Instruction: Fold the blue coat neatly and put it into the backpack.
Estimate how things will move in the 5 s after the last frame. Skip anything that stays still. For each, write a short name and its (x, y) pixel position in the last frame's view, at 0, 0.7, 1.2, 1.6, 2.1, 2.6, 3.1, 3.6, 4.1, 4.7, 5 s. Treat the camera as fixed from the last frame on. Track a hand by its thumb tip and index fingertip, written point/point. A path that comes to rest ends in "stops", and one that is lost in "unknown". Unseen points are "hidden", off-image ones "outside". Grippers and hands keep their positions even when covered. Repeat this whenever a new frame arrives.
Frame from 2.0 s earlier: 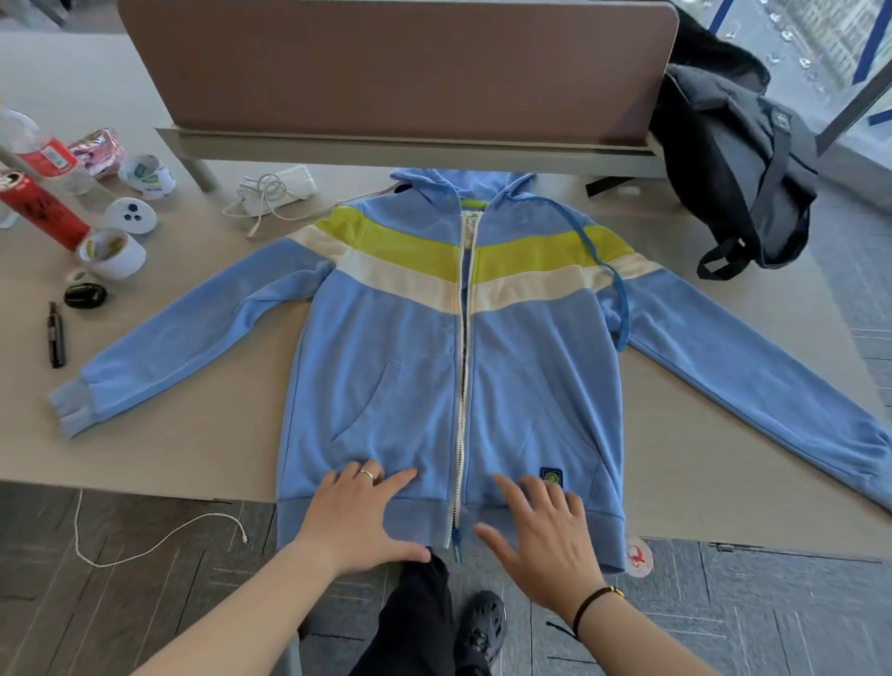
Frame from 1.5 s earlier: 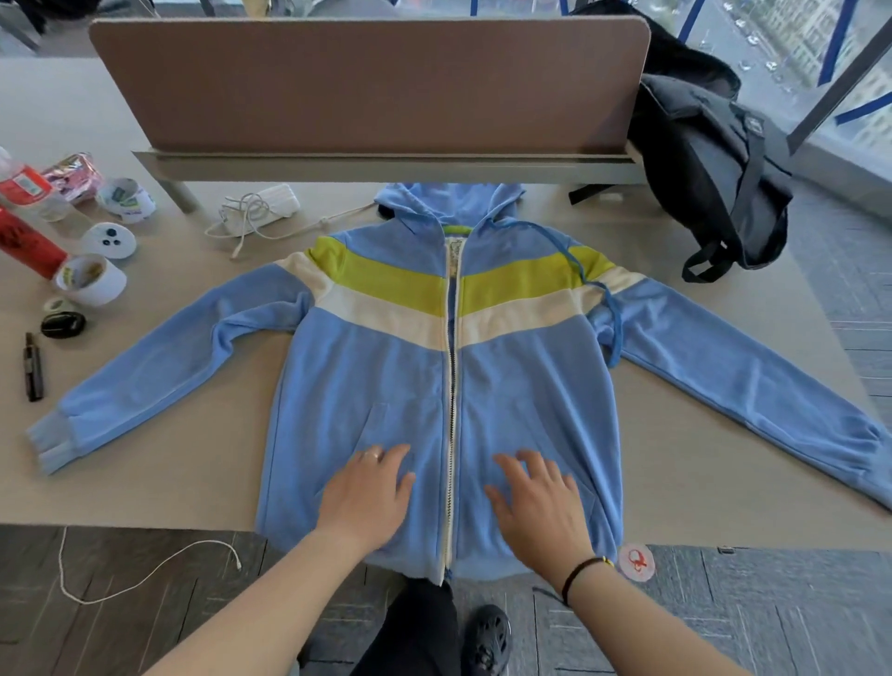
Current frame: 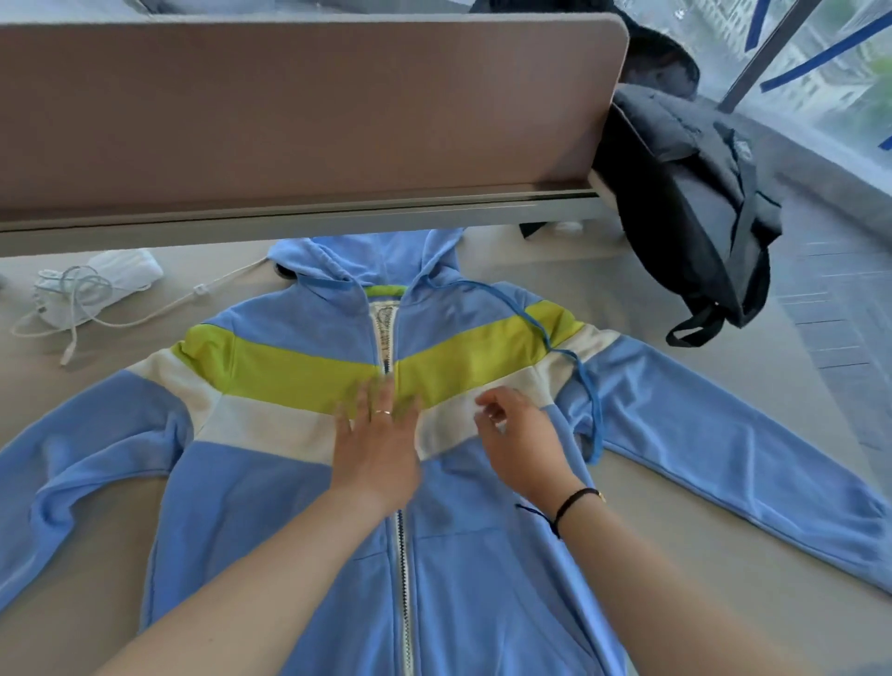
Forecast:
blue hooded zip coat: (394, 481) (401, 465) (483, 490) (474, 496) (405, 487) (396, 471) (396, 470) (401, 469) (406, 467) (402, 455) (398, 452)
left hand: (413, 445)/(417, 389) (723, 473)/(688, 413) (850, 435)/(791, 405) (771, 453)/(769, 385) (313, 351)/(311, 336) (282, 457)/(253, 412) (389, 445)/(368, 397) (394, 442)/(369, 390) (404, 444)/(374, 402) (411, 328)/(398, 304) (381, 324)/(374, 298)
right hand: (484, 413)/(478, 405) (855, 502)/(881, 512) outside (746, 409)/(729, 398) (511, 410)/(510, 362) (463, 459)/(481, 399) (563, 442)/(590, 395) (587, 441)/(587, 375) (519, 444)/(541, 384) (501, 391)/(514, 351) (495, 402)/(510, 360)

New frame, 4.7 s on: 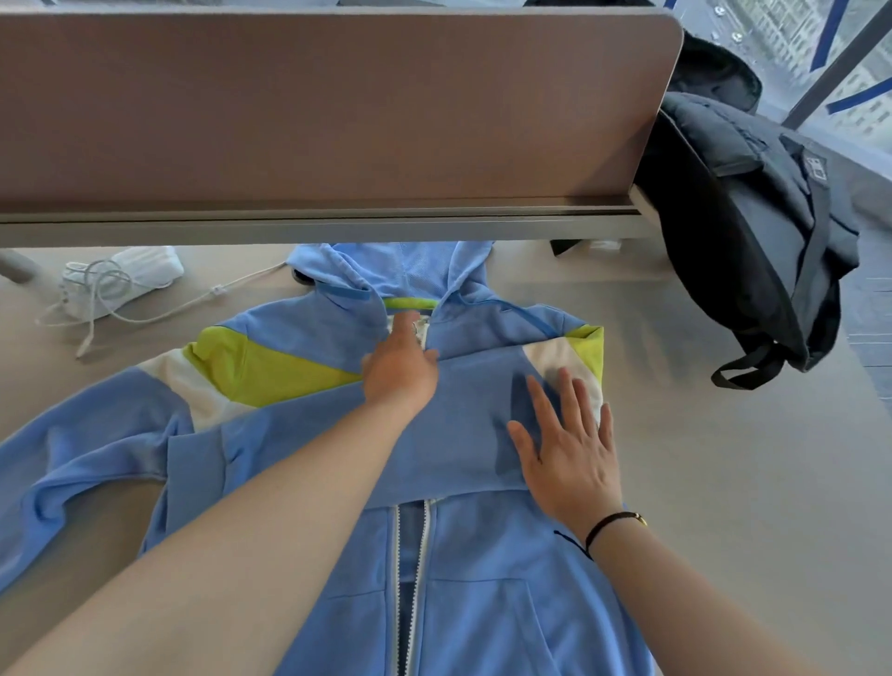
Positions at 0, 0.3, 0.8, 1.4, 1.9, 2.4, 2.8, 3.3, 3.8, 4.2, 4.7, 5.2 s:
blue hooded zip coat: (407, 481) (402, 477) (407, 487) (398, 515) (398, 515) (327, 501) (293, 497) (347, 512) (429, 503) (417, 503) stops
left hand: (427, 344)/(415, 317) (396, 337)/(391, 309) (410, 426)/(395, 375) (336, 501)/(305, 456) (41, 580)/outside outside outside outside (215, 483)/(202, 417) (174, 488)/(206, 425) (140, 469)/(147, 403) (147, 516)/(205, 424)
right hand: (518, 421)/(537, 377) (512, 432)/(532, 386) (526, 436)/(559, 391) (391, 504)/(409, 446) (287, 520)/(313, 446) outside outside outside (503, 427)/(499, 418) (563, 423)/(558, 418) (551, 421)/(540, 416) (579, 445)/(579, 425)

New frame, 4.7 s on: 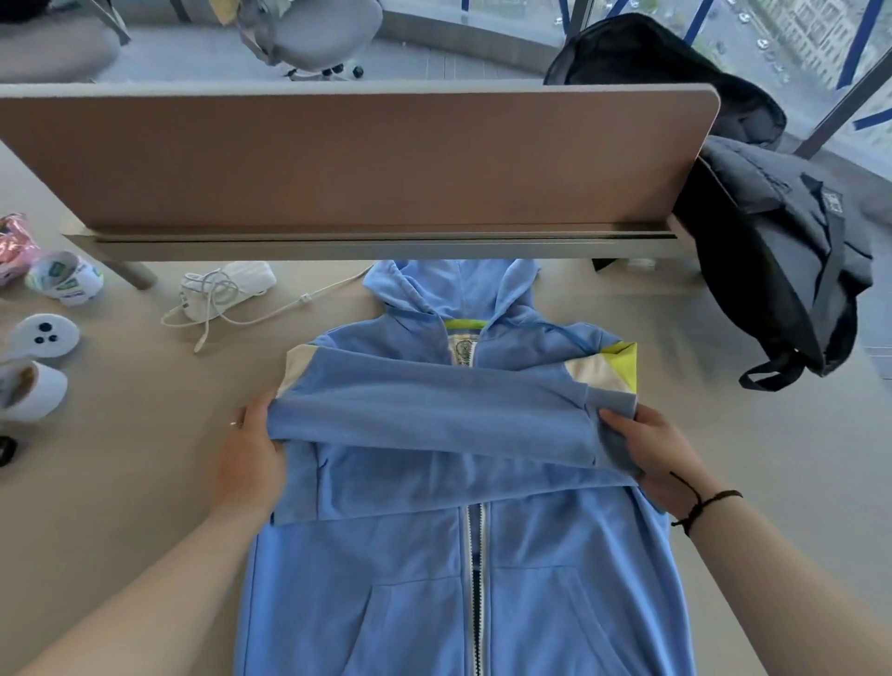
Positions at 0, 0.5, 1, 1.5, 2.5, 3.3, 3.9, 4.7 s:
blue hooded zip coat: (467, 488) (466, 488) (463, 485) (438, 525) (445, 493) (449, 546) (445, 553) (456, 504)
left hand: (264, 444)/(267, 390) (270, 481)/(309, 409) (399, 492)/(380, 439) (370, 562)/(347, 537) (380, 309)/(364, 316) (350, 450)/(386, 437) (423, 491)/(406, 436) (432, 438)/(419, 399)
right hand: (600, 414)/(589, 410) (623, 436)/(622, 419) (537, 478)/(551, 432) (518, 558)/(519, 510) (478, 293)/(495, 315) (535, 455)/(527, 421) (459, 489)/(469, 443) (470, 440)/(483, 402)

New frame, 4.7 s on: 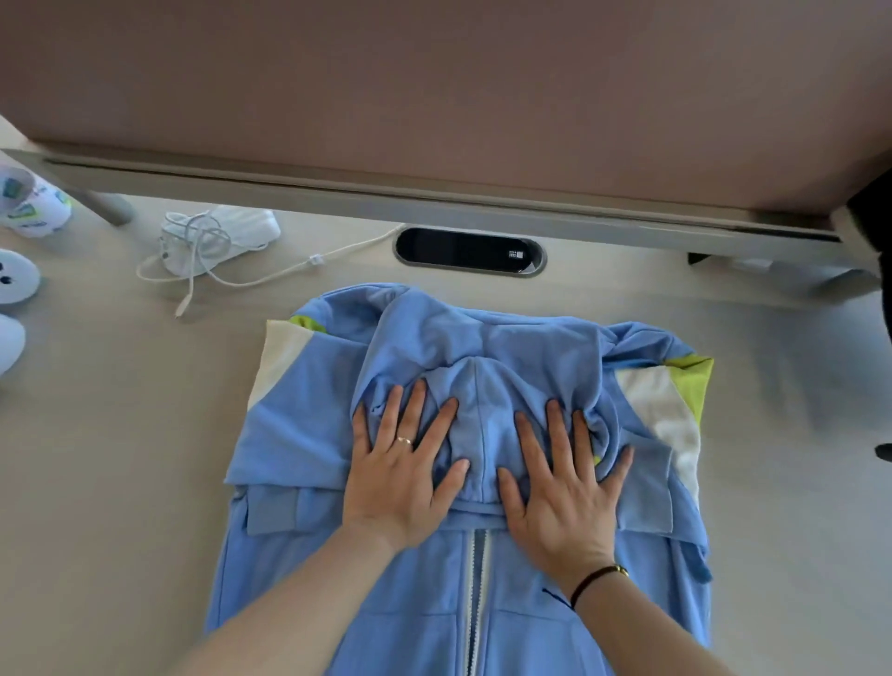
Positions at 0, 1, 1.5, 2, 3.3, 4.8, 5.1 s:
blue hooded zip coat: (471, 516) (500, 494) (502, 529) (494, 572) (492, 568) outside outside
left hand: (458, 462)/(445, 408) (393, 671)/(376, 592) outside outside outside outside outside
right hand: (504, 471)/(524, 421) outside/(544, 603) outside outside outside outside outside

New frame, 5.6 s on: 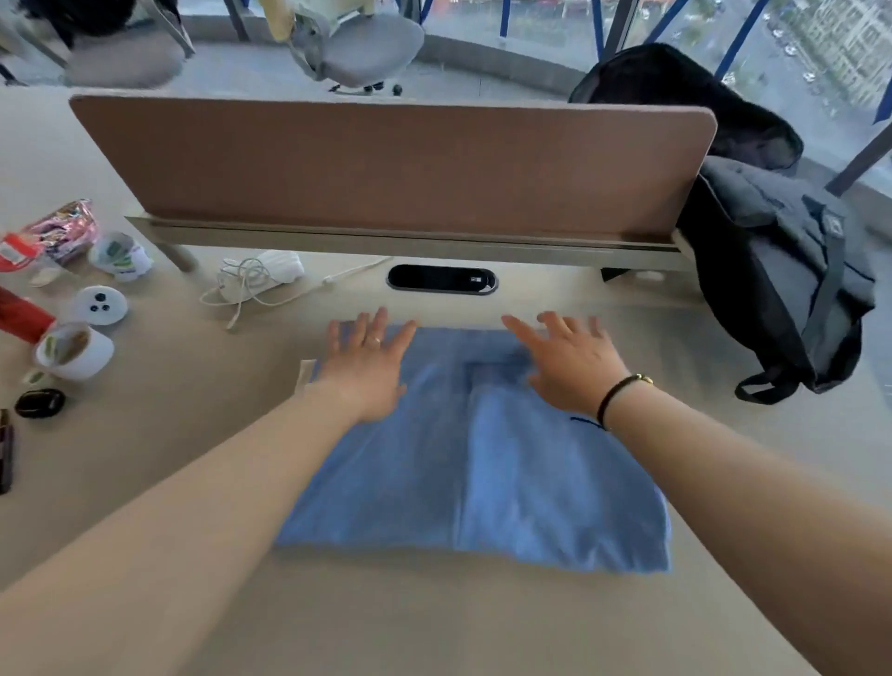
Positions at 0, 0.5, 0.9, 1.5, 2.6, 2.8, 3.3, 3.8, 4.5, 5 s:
blue hooded zip coat: (471, 446) (465, 445) (467, 444) (468, 453) (447, 471) (448, 472) (451, 482) (465, 541) (476, 629) (465, 471)
left hand: (396, 383)/(409, 319) (428, 447)/(406, 402) (479, 484)/(453, 432) (445, 481)/(467, 417) (405, 591)/(408, 528) (405, 626)/(410, 560) outside/(392, 616) outside outside (398, 409)/(402, 356)
right hand: (527, 375)/(508, 319) (505, 433)/(518, 390) (477, 449)/(498, 402) (487, 520)/(543, 490) (462, 571)/(488, 513) (451, 629)/(476, 559) outside/(464, 617) outside outside (512, 421)/(518, 378)

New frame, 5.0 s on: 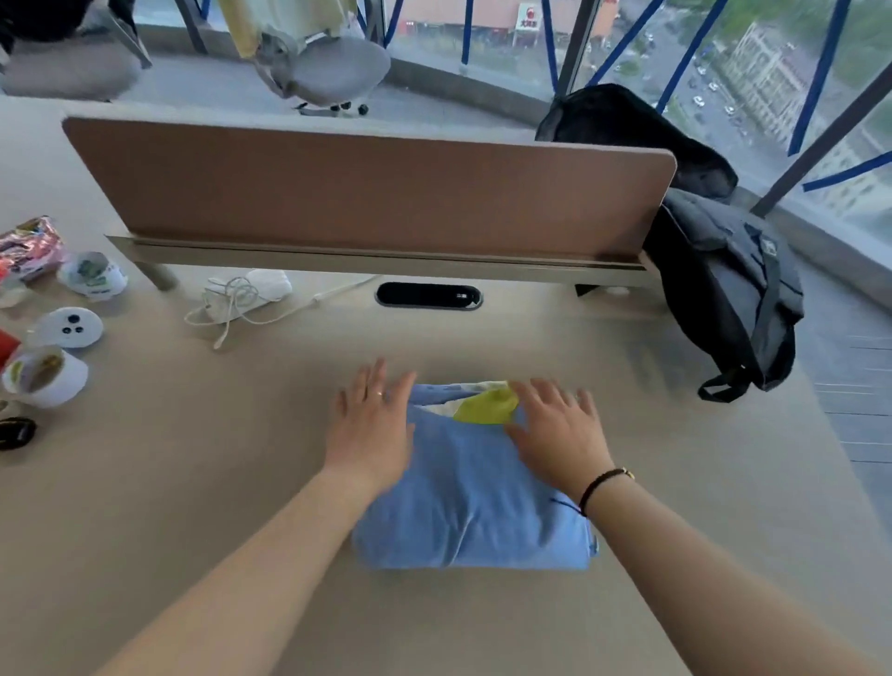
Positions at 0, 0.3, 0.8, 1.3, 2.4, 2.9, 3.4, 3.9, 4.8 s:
blue hooded zip coat: (471, 477) (465, 482) (467, 480) (465, 484) (485, 593) (543, 641) outside outside outside
left hand: (404, 422)/(405, 370) (449, 484)/(432, 453) (453, 477)/(436, 428) (468, 439)/(473, 380) (436, 591)/(416, 507) (494, 604)/(513, 544) outside outside outside
right hand: (512, 428)/(514, 388) (469, 474)/(486, 433) (467, 471)/(485, 426) (467, 584)/(520, 527) (519, 575)/(547, 502) (587, 631)/(612, 573) outside unknown

